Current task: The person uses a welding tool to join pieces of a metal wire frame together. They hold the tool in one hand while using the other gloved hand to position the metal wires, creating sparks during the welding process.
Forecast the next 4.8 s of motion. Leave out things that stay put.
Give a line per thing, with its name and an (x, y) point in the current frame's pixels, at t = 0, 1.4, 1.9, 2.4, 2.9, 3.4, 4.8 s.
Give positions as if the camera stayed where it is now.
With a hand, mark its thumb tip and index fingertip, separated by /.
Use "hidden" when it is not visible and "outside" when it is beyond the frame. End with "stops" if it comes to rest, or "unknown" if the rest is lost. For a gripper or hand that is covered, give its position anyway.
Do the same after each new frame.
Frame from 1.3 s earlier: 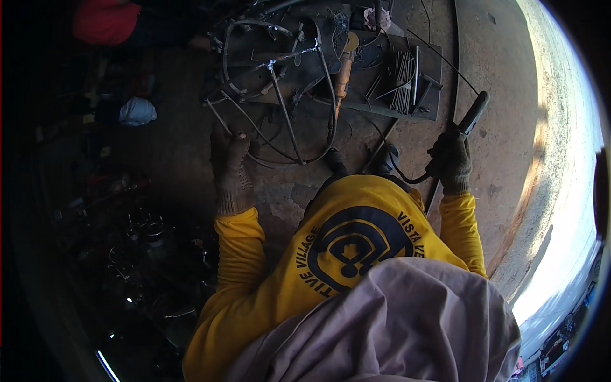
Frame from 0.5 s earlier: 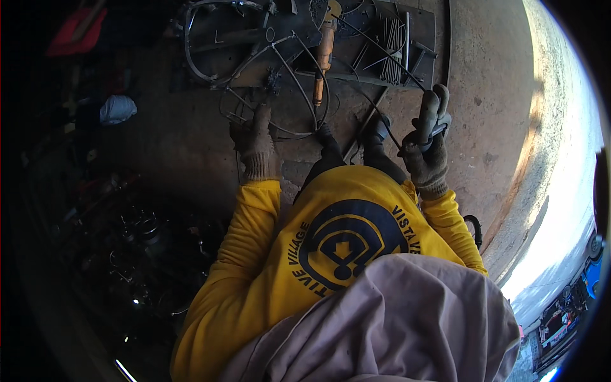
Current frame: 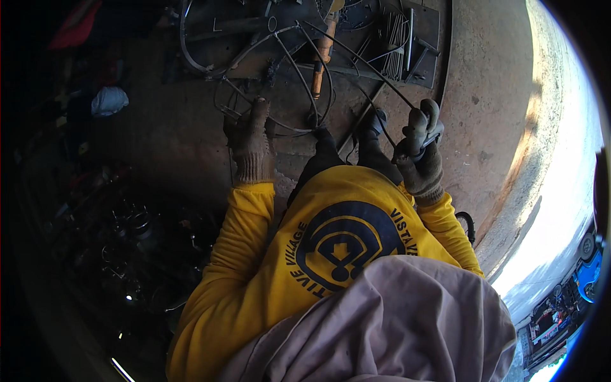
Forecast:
welding electrode holder with rod: (416, 134) (408, 129) (407, 130) (414, 128) (410, 126) stops
left hand: (263, 102)/(233, 111) (262, 102)/(233, 108) (264, 100)/(240, 107) (262, 95)/(257, 101) (263, 97)/(241, 104) (260, 108)/(238, 110) (254, 103)/(243, 105)
right hand: (400, 155)/(409, 128) (393, 151)/(406, 117) (400, 150)/(408, 113) (394, 151)/(410, 114) (395, 152)/(405, 117) (393, 148)/(396, 101) (392, 142)/(397, 100)

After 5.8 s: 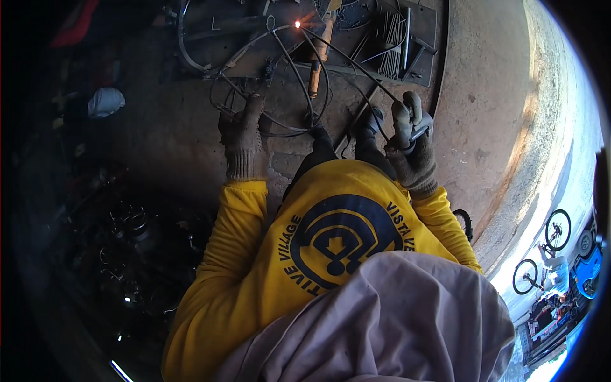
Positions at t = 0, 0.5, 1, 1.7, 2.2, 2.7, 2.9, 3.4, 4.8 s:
metal wire frame: (273, 77) (289, 65) (302, 50) (296, 45) (298, 43) (294, 42) (293, 42) (296, 38) (304, 12)
welding electrode holder with rod: (402, 124) (419, 110) (441, 99) (442, 103) (445, 99) (447, 98) (443, 100) (454, 96) (445, 84)
left hand: (255, 96)/(240, 103) (241, 98)/(261, 90) (296, 71)/(249, 75) (298, 70)/(235, 64) (299, 71)/(239, 61) (288, 70)/(234, 50) (292, 66)/(240, 54) (307, 64)/(233, 55) (310, 44)/(283, 5)
right hand: (385, 150)/(399, 107) (408, 133)/(408, 89) (425, 122)/(431, 101) (427, 127)/(432, 106) (430, 122)/(431, 96) (432, 120)/(433, 101) (429, 122)/(431, 102) (436, 118)/(435, 100) (433, 110)/(433, 91)

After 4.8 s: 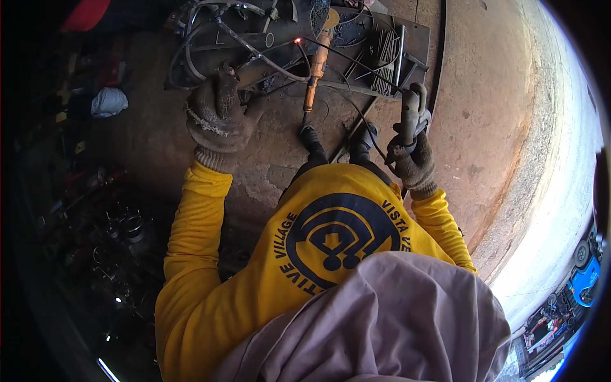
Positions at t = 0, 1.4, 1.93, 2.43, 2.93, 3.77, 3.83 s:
welding electrode holder with rod: (410, 117) (398, 109) stops
left hand: (263, 92)/(223, 67) (267, 102)/(243, 80) (267, 101)/(248, 90) (267, 101)/(248, 92) (269, 104)/(249, 83) (270, 101)/(247, 89) (268, 101)/(248, 91)
right hand: (395, 145)/(398, 124) (386, 140)/(392, 105) (393, 140)/(397, 119) stops

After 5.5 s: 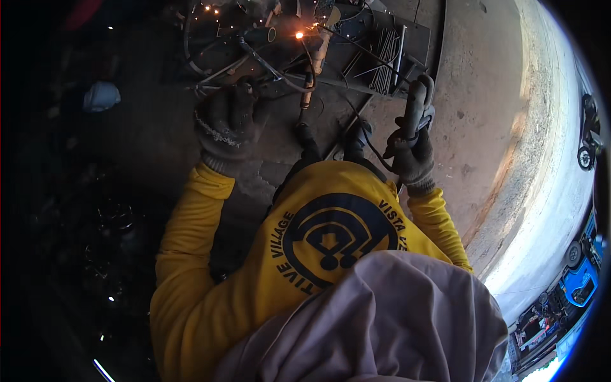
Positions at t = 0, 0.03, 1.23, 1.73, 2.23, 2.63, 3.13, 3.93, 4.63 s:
metal wire frame: (256, 66) (256, 66) (256, 55) (279, 77) (282, 71) (283, 76) (285, 77) (289, 75) (290, 75)
welding electrode holder with rod: (414, 108) (414, 108) (424, 115) (423, 119) (421, 118) (409, 116) (402, 113) (402, 113) (408, 112)
left hand: (274, 99)/(240, 81) (273, 99)/(240, 81) (242, 71)/(209, 46) (273, 101)/(229, 75) (290, 103)/(271, 92) (285, 109)/(285, 104) (287, 112)/(307, 104) (291, 113)/(314, 111) (294, 111)/(317, 100)
right hand: (396, 140)/(398, 123) (396, 140)/(398, 123) (406, 141)/(408, 125) (408, 145)/(409, 127) (406, 145)/(407, 128) (400, 145)/(402, 125) (394, 143)/(399, 122) stops

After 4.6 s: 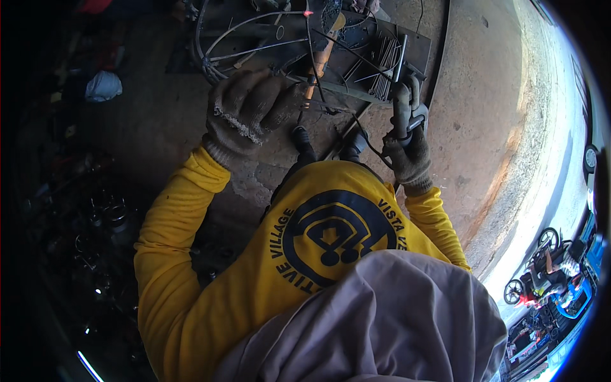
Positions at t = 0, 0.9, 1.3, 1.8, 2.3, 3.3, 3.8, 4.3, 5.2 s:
metal wire frame: (279, 60) (265, 99) (263, 94) (251, 75) (246, 72) stops
welding electrode holder with rod: (402, 111) (434, 108) (422, 118) (415, 129) (405, 124) (412, 125) (398, 121) (392, 119) (393, 117)
left hand: (281, 99)/(304, 85) (243, 125)/(240, 126) (238, 110)/(233, 113) (223, 82)/(202, 88) (223, 77)/(207, 85) (222, 77)/(205, 70) (223, 76)/(202, 82) (217, 77)/(198, 83) (214, 74)/(207, 76)
right hand: (388, 140)/(394, 120) (416, 136)/(416, 117) (403, 145)/(409, 120) (395, 156)/(398, 117) (390, 152)/(387, 111) (399, 133)/(407, 127) (388, 140)/(391, 121) (383, 135)/(380, 102) (379, 142)/(386, 101)

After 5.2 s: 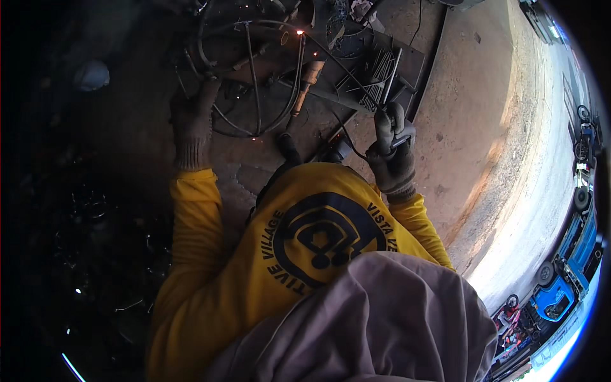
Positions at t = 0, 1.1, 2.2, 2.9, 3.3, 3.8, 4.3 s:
metal wire frame: (245, 76) (240, 97) (262, 117) stops
welding electrode holder with rod: (385, 132) (388, 134) (377, 135) (373, 141) (371, 141) (377, 140) (368, 139)
left hand: (215, 77)/(205, 76) (204, 111)/(201, 105) (230, 128)/(245, 137) (227, 128)/(253, 137) (237, 129)/(252, 133) (241, 137)/(256, 138) (228, 126)/(254, 144)
right hand: (370, 155)/(380, 117) (369, 163)/(379, 133) (360, 162)/(363, 140) (359, 168)/(362, 145) (358, 165)/(364, 141) (363, 164)/(368, 134) (356, 166)/(358, 146)

